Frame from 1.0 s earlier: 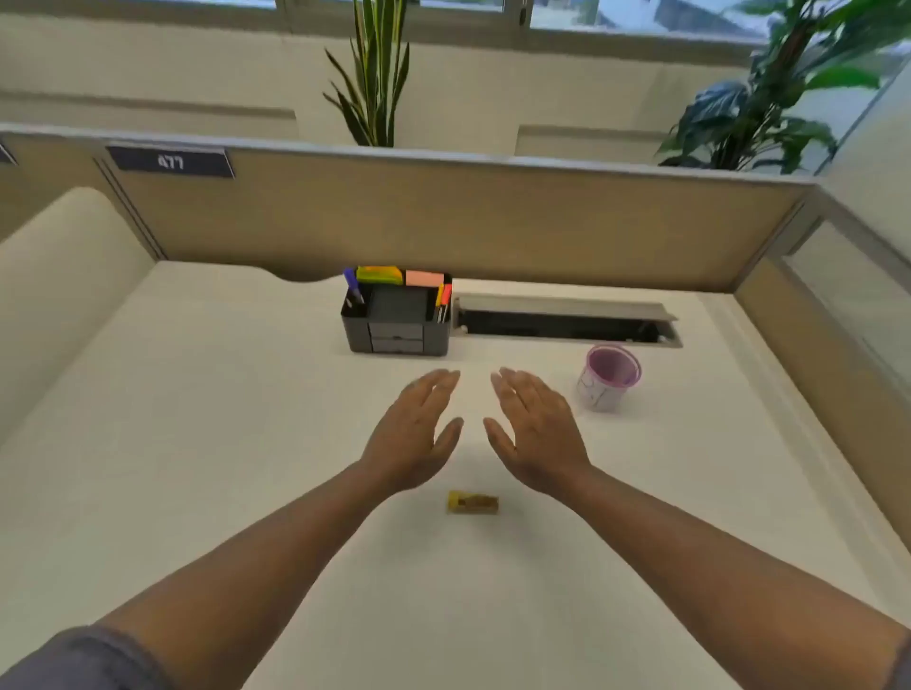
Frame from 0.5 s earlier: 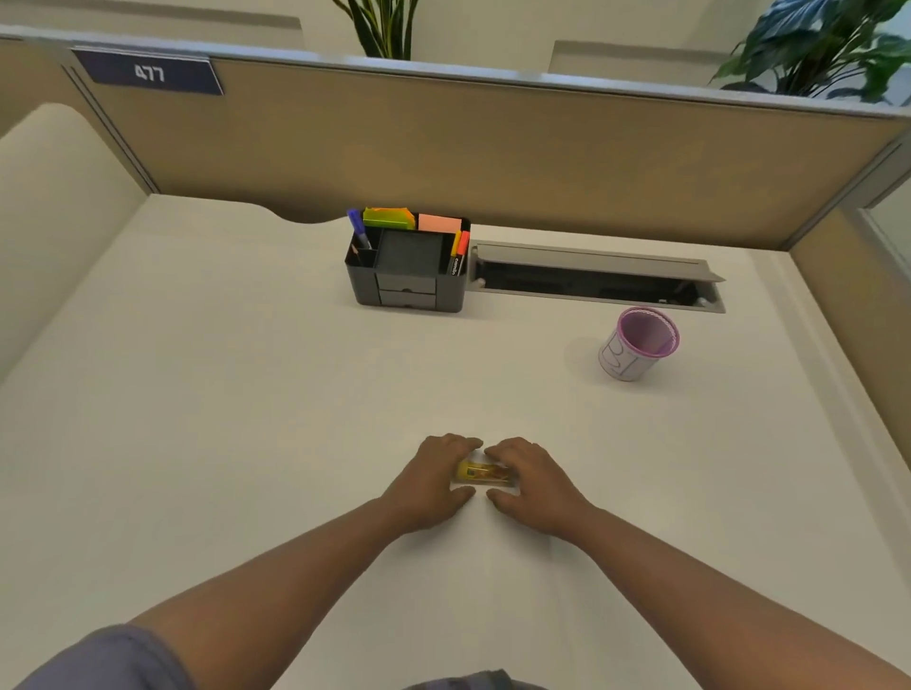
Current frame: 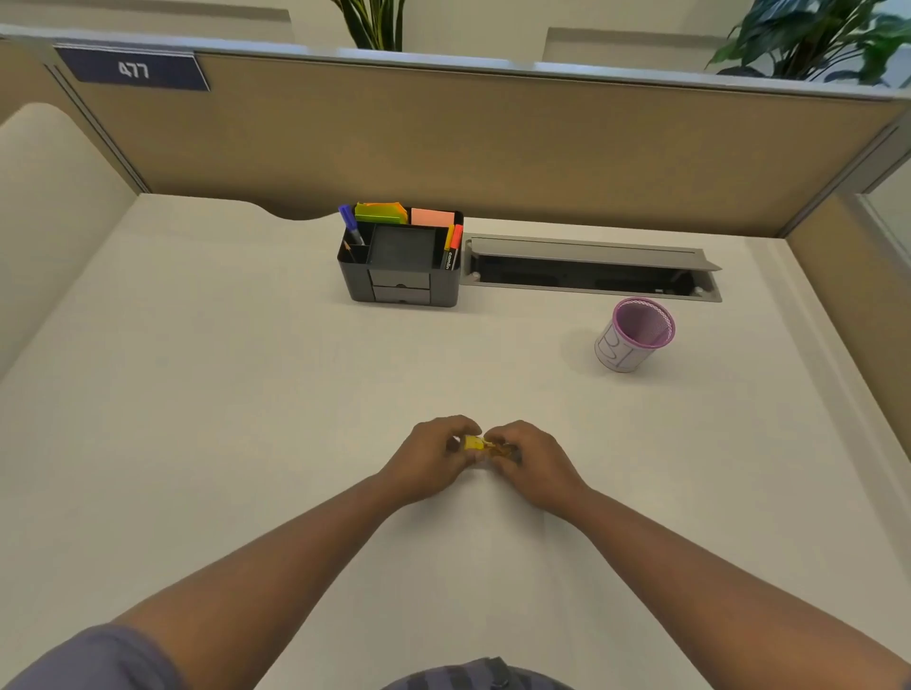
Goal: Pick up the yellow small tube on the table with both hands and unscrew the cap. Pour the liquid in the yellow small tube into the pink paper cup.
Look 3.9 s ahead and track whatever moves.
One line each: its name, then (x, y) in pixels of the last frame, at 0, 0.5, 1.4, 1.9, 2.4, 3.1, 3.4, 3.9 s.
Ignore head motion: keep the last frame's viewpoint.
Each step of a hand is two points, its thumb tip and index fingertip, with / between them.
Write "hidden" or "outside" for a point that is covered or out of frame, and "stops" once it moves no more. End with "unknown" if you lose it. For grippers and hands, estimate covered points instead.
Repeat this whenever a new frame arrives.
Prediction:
small yellow translucent tube: (497, 450) (494, 449) (487, 451) (491, 444) (557, 376) (668, 334) stops
small yellow tube cap: (471, 444) (471, 439) (469, 436) (466, 429) (474, 409) (478, 391) stops
left hand: (477, 452)/(481, 439) (470, 448)/(476, 433) (463, 446)/(472, 432) (462, 441)/(463, 428) (473, 421)/(477, 412) (478, 400)/(480, 401) stops
right hand: (493, 458)/(484, 441) (491, 460)/(483, 439) (491, 464)/(484, 446) (495, 464)/(492, 445) (556, 395)/(556, 373) (664, 340)/(674, 327) stops

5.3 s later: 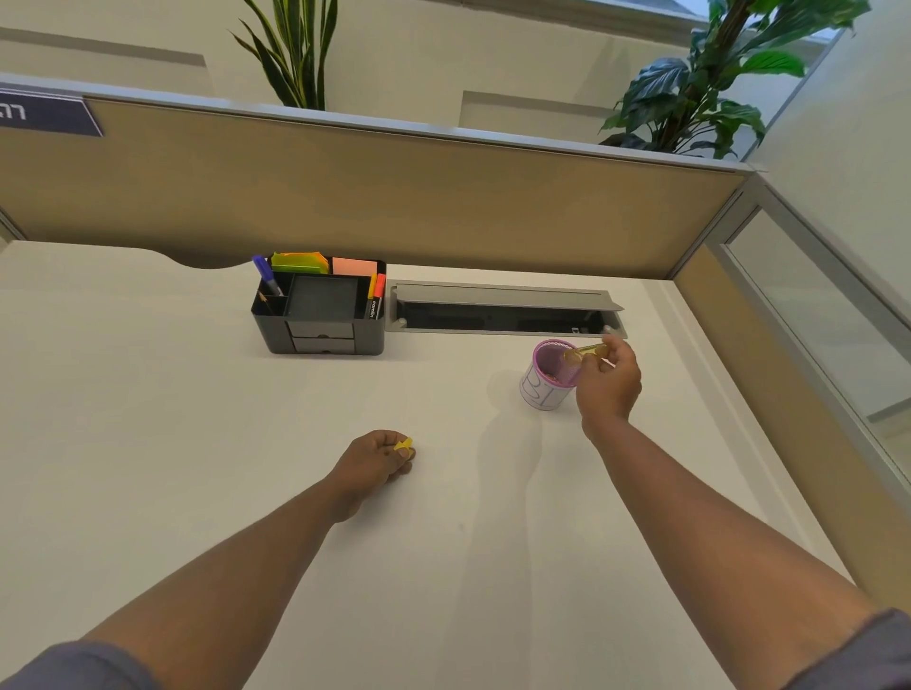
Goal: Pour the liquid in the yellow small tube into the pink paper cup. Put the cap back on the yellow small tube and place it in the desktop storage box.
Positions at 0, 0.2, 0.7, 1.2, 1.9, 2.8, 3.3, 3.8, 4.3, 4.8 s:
small yellow translucent tube: (588, 353) (583, 357) (473, 418) (425, 435) (414, 443) (410, 451) (398, 384) (333, 300) stops
small yellow tube cap: (404, 445) (404, 445) (389, 426) (390, 434) (389, 441) (388, 441) (374, 378) (312, 298) (306, 302) (303, 299)
left hand: (408, 451)/(409, 448) (407, 452)/(409, 449) (393, 437)/(394, 418) (388, 446)/(390, 425) (382, 445)/(388, 431) (381, 448)/(387, 432) (322, 439)/(330, 426) (310, 407)/(330, 377) stops
right hand: (589, 360)/(606, 335) (585, 363)/(604, 350) (485, 425)/(494, 411) (443, 446)/(449, 426) (429, 455)/(431, 438) (424, 463)/(426, 453) (410, 394)/(408, 384) (348, 308)/(342, 303) (341, 311)/(334, 304) (352, 314)/(349, 287)

